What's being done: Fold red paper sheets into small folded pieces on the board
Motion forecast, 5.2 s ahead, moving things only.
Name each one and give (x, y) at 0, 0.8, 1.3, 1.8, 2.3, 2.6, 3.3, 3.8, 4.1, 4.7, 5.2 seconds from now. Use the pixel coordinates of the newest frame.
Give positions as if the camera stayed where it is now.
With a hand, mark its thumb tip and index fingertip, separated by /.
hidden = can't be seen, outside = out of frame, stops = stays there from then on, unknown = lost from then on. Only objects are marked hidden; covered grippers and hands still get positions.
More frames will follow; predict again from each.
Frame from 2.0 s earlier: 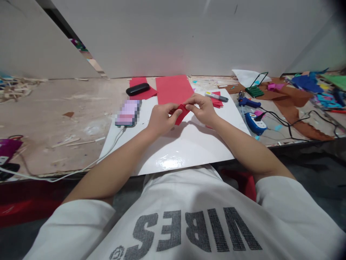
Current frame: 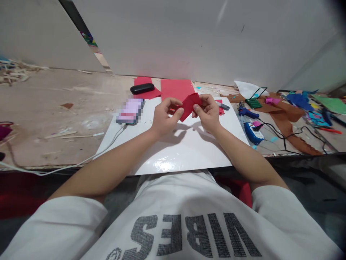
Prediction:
small folded red paper piece: (188, 105) (188, 111) (183, 117) (186, 116) (184, 120) (184, 119) (184, 118) (183, 117) (183, 119) stops
left hand: (184, 107)/(179, 107) (183, 114)/(187, 114) (183, 114)/(182, 111) (185, 113)/(182, 109) (182, 114)/(181, 113) (180, 114)/(182, 111) (179, 111)/(182, 110) (176, 111)/(179, 109) (177, 112)/(181, 111) (179, 114)/(185, 115) (180, 113)/(183, 112)
right hand: (193, 105)/(195, 100) (191, 108)/(194, 99) (188, 112)/(189, 107) (194, 106)/(191, 103) (189, 112)/(185, 111) (186, 111)/(186, 111) (188, 111)/(190, 108) (188, 110)/(189, 110) (187, 115)/(187, 113) (188, 115)/(188, 114) (189, 113)/(186, 115)

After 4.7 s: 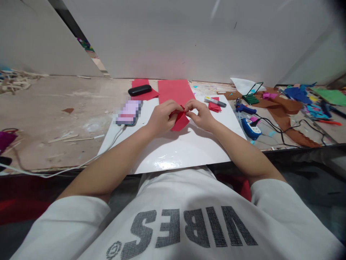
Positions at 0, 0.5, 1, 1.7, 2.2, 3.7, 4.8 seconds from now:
left hand: (176, 113)/(182, 114) (176, 112)/(180, 111) (178, 110)/(180, 108) (181, 114)/(184, 107) (180, 114)/(177, 115) (186, 114)/(180, 118) (177, 106)/(175, 103)
right hand: (185, 113)/(184, 113) (186, 112)/(183, 114) (185, 111)/(183, 113) (183, 107)/(187, 111) (183, 105)/(193, 115) (187, 105)/(194, 111) (215, 103)/(214, 100)

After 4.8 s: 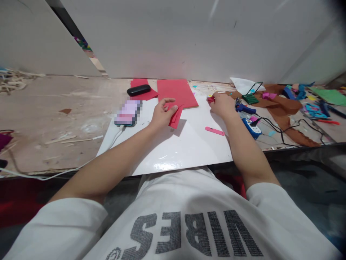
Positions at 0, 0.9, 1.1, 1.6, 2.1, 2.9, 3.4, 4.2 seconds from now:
stack of folded red paper pieces: (212, 100) (181, 107) (186, 100) (180, 110) (179, 109) (176, 109) (180, 115) (180, 119)
left hand: (177, 106)/(175, 103) (174, 112)/(170, 104) (177, 114)/(172, 106) (177, 109)/(176, 107) (174, 107)/(171, 100) (184, 102)/(177, 103) (189, 110)/(190, 111) (188, 124)/(190, 116)
right hand: (215, 103)/(213, 100) (184, 111)/(180, 106) (190, 105)/(186, 102) (184, 117)/(181, 115) (188, 111)/(178, 102) (173, 121)/(178, 111) (176, 127)/(175, 114) (176, 128)/(175, 107)

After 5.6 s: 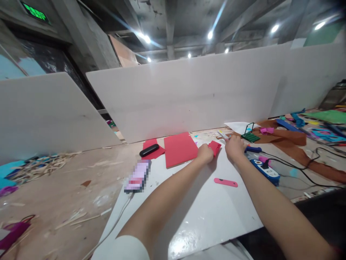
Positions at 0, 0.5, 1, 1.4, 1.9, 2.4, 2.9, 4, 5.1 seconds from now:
stack of folded red paper pieces: (215, 148) (220, 152) (218, 156) stops
grey marker with yellow label: (225, 138) (220, 147) stops
red paper sheet: (180, 149) (180, 149) (180, 149) (180, 149) (180, 149) (180, 149) (180, 149) (182, 157) (191, 172)
left hand: (210, 148)/(212, 150) (215, 151)/(216, 152) (179, 166)/(179, 163) (180, 168)/(182, 170) (178, 161)/(177, 162) (175, 162)/(176, 163) (177, 159)/(180, 161) (172, 160)/(174, 156) (178, 165)/(180, 155)
right hand: (228, 138)/(230, 138) (221, 148)/(223, 146) (201, 152)/(199, 146) (195, 162)/(195, 160) (194, 161)/(195, 159) (194, 160)/(195, 158) (195, 155)/(194, 155) (193, 168)/(190, 162) (203, 150)/(204, 152)

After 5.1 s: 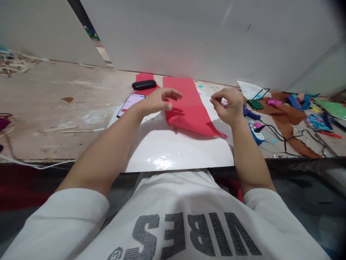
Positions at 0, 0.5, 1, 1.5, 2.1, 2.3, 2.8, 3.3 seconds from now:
red paper sheet: (191, 116) (188, 126) (186, 127) (185, 127) (186, 126) (188, 126) (201, 128) (191, 150)
left hand: (180, 105)/(181, 99) (199, 147)/(203, 125) (201, 136)/(200, 124) (195, 123)/(194, 118) (187, 116)/(184, 106) (190, 112)/(188, 110) (202, 107)/(194, 108) (208, 101)/(194, 120)
right hand: (210, 98)/(209, 101) (202, 111)/(205, 106) (200, 105)/(208, 104) (204, 102)/(209, 104) (201, 104)/(207, 106) (201, 105)/(207, 105) (228, 98)/(234, 69) (190, 113)/(203, 97)

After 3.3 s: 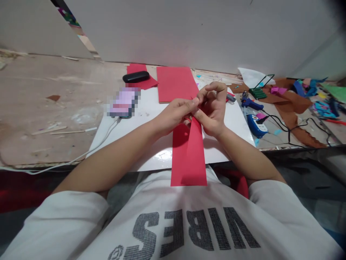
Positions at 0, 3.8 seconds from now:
red paper sheet: (189, 147) (151, 67)
left hand: (206, 93)/(191, 115) (168, 71)/(171, 88)

